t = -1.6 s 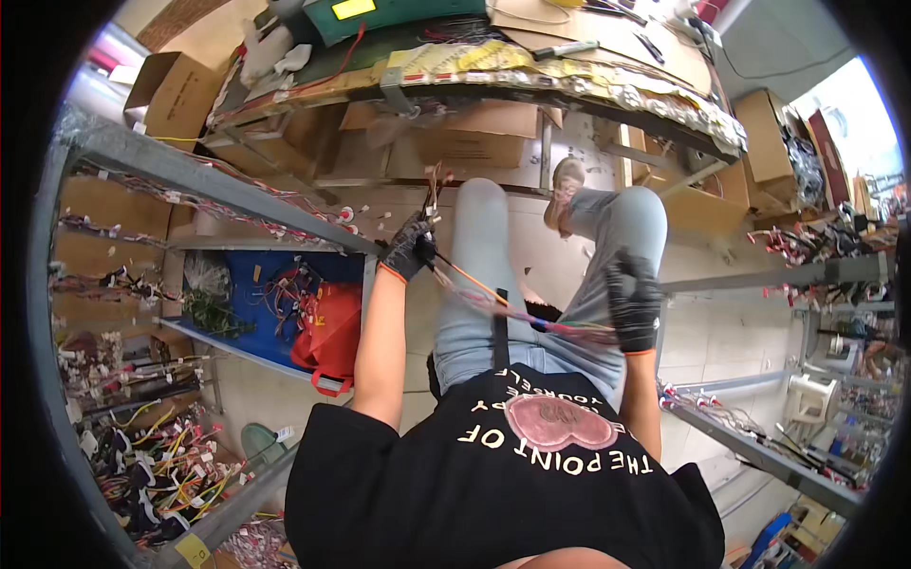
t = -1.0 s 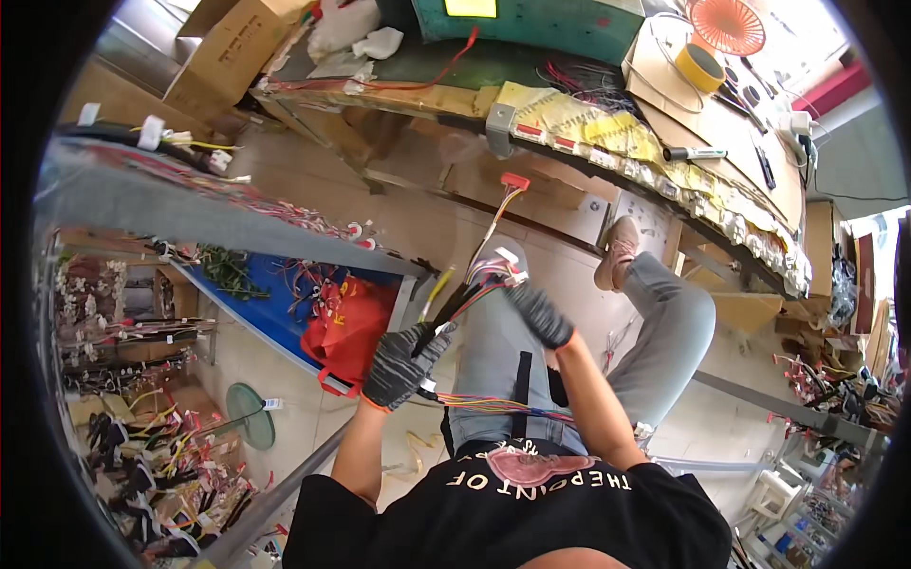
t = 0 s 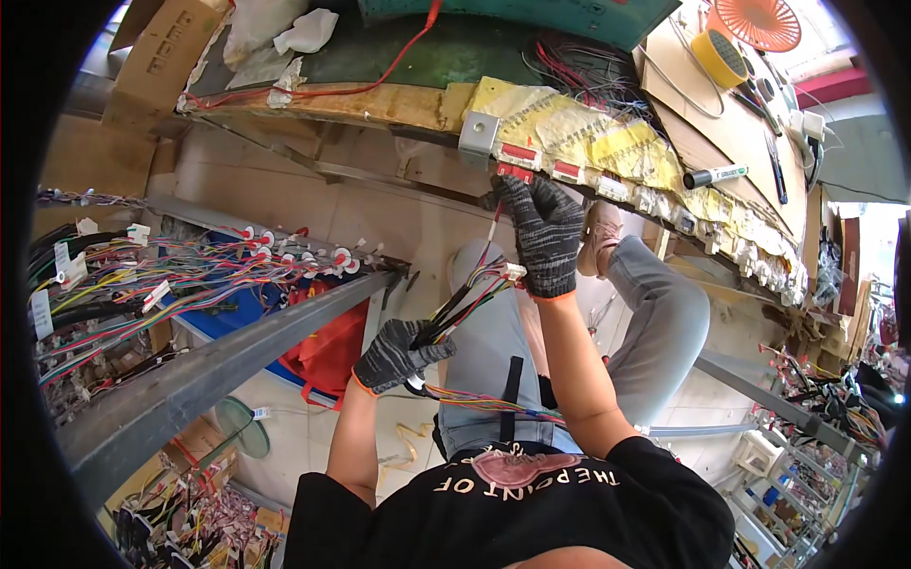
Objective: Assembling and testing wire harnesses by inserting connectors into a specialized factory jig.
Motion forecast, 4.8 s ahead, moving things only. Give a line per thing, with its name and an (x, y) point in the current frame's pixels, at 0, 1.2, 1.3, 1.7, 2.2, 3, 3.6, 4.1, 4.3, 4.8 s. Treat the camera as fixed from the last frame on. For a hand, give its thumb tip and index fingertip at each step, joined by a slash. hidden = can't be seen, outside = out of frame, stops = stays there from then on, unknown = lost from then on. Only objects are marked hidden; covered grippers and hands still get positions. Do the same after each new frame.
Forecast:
multicolored wire harness with connectors: (431, 356) (497, 326) (497, 324) (502, 314) (505, 315) (506, 309) (510, 307) (540, 307) (542, 305) (553, 295)
left hand: (448, 352)/(443, 339) (505, 307)/(496, 316) (506, 302)/(497, 312) (517, 316)/(507, 311) (522, 303)/(514, 304) (525, 278)/(520, 285) (534, 275)/(524, 287) (555, 283)/(557, 281) (560, 281)/(565, 280) (566, 286)/(570, 279)
right hand: (507, 184)/(501, 188) (564, 283)/(562, 249) (572, 267)/(560, 238) (561, 220)/(547, 201) (555, 208)/(543, 195) (611, 218)/(603, 212) (610, 204)/(602, 200) (616, 238)/(604, 220) (615, 235)/(607, 216) (620, 223)/(584, 224)

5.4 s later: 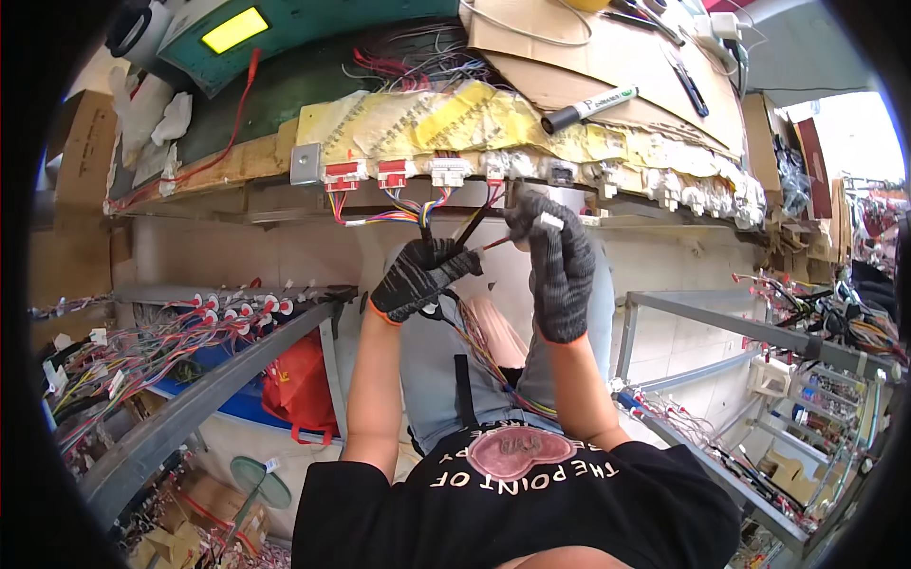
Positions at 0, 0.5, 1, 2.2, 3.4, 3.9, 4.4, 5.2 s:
multicolored wire harness with connectors: (455, 296) (487, 300) (485, 310) (496, 323) (577, 316) (547, 288) (557, 279) (600, 303)
left hand: (473, 263)/(478, 264) (556, 391)/(560, 372) (569, 392)/(568, 375) (492, 330)/(497, 325) (571, 286)/(566, 286) (611, 331)/(599, 312) (613, 325)/(613, 300) (644, 378)/(644, 354)
right hand: (541, 229)/(528, 206) (559, 193)/(534, 200) (549, 190)/(519, 202) (543, 178)/(515, 189) (560, 379)/(555, 367) (544, 374)/(534, 363) (617, 320)/(618, 306) (633, 310)/(643, 294)

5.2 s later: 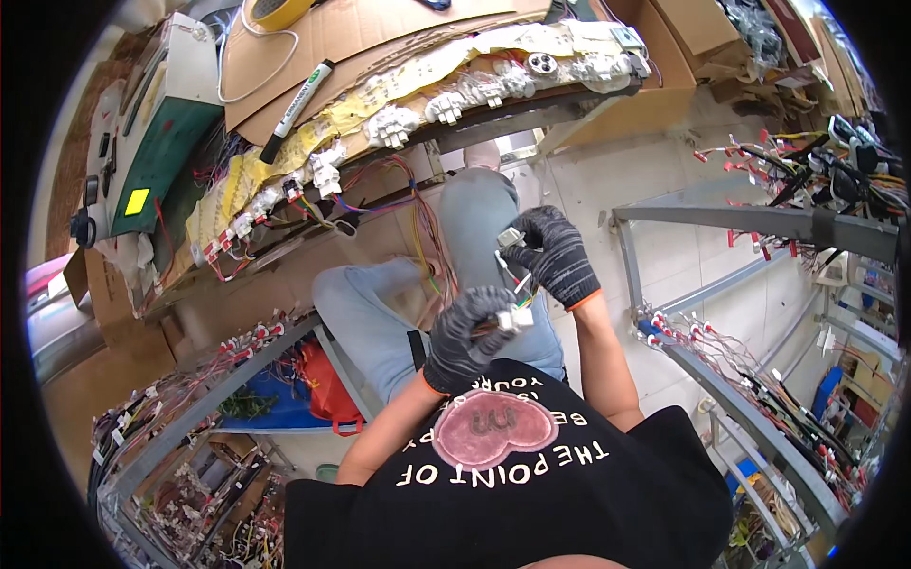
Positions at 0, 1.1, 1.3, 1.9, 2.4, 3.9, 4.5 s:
multicolored wire harness with connectors: (434, 256) (447, 217) (454, 210) (415, 248) (406, 240) (419, 221) (417, 222)
left hand: (507, 326)/(497, 298) (401, 152)/(413, 153) (432, 184)/(387, 149) (523, 242)/(508, 227) (522, 208)/(509, 196) (620, 223)/(609, 201) (620, 258)/(617, 235)
right hand: (513, 244)/(519, 223) (495, 234)/(490, 217) (574, 215)/(567, 205) (532, 191)/(536, 174) (509, 130)/(493, 140) (539, 341)/(535, 325) (658, 180)/(633, 175)

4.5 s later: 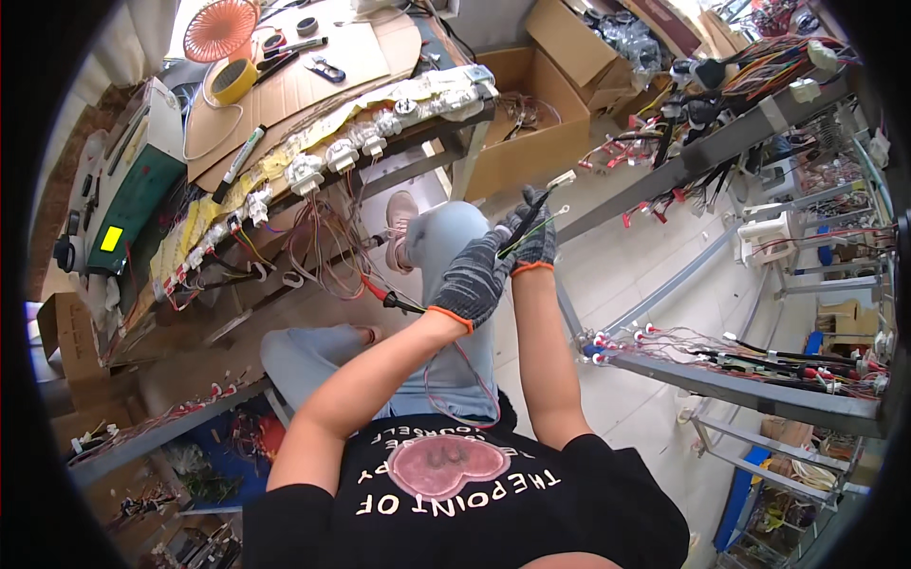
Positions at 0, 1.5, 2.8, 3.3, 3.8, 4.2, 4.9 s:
multicolored wire harness with connectors: (335, 256) (343, 234) (338, 235) (340, 241) (338, 237) (334, 242) (332, 252)
left hand: (510, 256)/(506, 239) (451, 222)/(440, 202) (448, 209)/(441, 202) (429, 220)/(446, 212) (441, 213)/(435, 193) (453, 212)/(448, 199) (482, 196)/(477, 180)
right hand: (542, 189)/(519, 191) (474, 133)/(459, 142) (459, 128)/(452, 138) (462, 129)/(461, 139) (425, 145)/(414, 163) (411, 164)/(421, 165) (432, 114)/(427, 87)

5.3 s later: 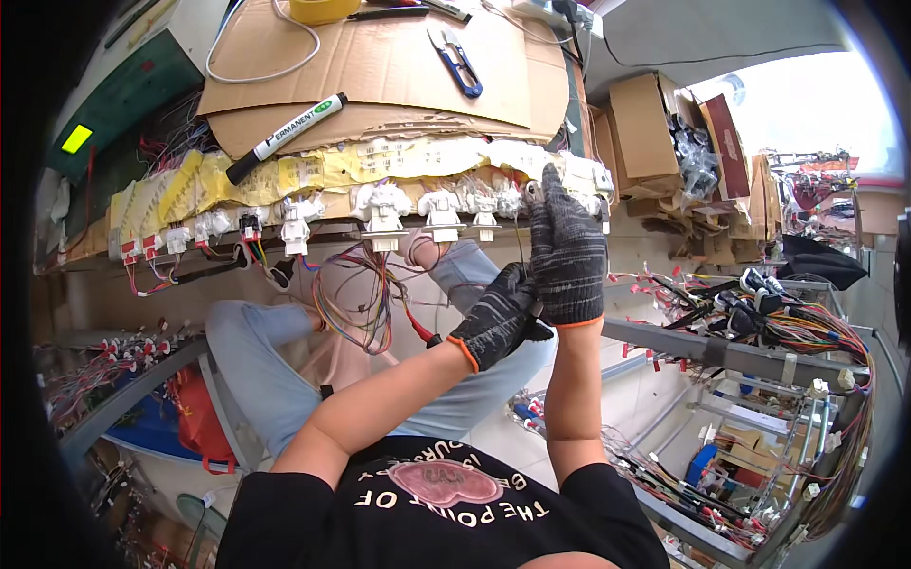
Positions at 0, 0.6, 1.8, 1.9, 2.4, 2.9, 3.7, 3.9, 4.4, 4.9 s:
multicolored wire harness with connectors: (359, 296) (365, 289) (361, 287) (358, 288) (360, 288) (353, 282) (368, 277) (341, 285) (344, 288) (347, 291)
left hand: (547, 311)/(549, 277) (544, 284)/(548, 280) (276, 288)/(266, 267) (279, 274)/(273, 252) (260, 255)/(260, 263) (262, 252)/(258, 255) (229, 290)/(219, 289) (201, 259)/(195, 255) (213, 241)/(202, 236) (211, 241)/(199, 230)
right hand: (545, 207)/(560, 167) (555, 220)/(560, 184) (574, 201)/(579, 162) (574, 194)/(575, 155) (569, 203)/(571, 162) (564, 209)/(564, 164) (563, 205)/(562, 158) (570, 203)/(574, 160) (571, 210)/(571, 166) (570, 216)/(569, 172)

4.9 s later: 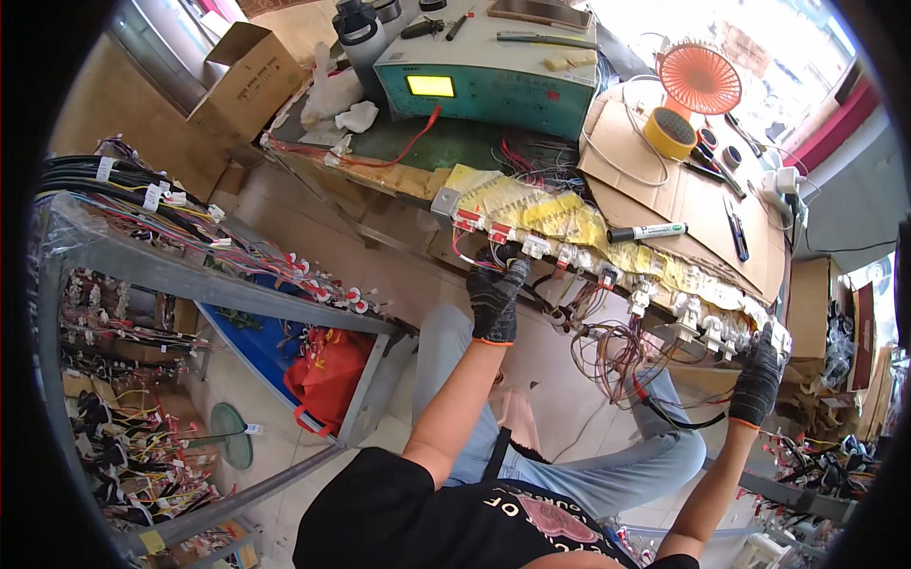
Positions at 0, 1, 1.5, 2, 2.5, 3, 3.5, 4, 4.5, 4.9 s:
left hand: (519, 262)/(514, 247) (517, 260)/(520, 251) (515, 260)/(520, 257) (524, 267)/(523, 252) (484, 281)/(476, 274) (512, 266)/(505, 255) (511, 273)/(502, 271) (489, 251)/(511, 242) (499, 241)/(499, 233) (502, 258)/(501, 267)
right hand: (757, 360)/(766, 327) (761, 358)/(768, 324) (759, 357)/(767, 324) (757, 341)/(764, 322) (758, 347)/(768, 318) (734, 353)/(752, 329) (517, 305)/(534, 280) (503, 280)/(512, 262) (515, 302)/(533, 272) (497, 282)/(502, 262)

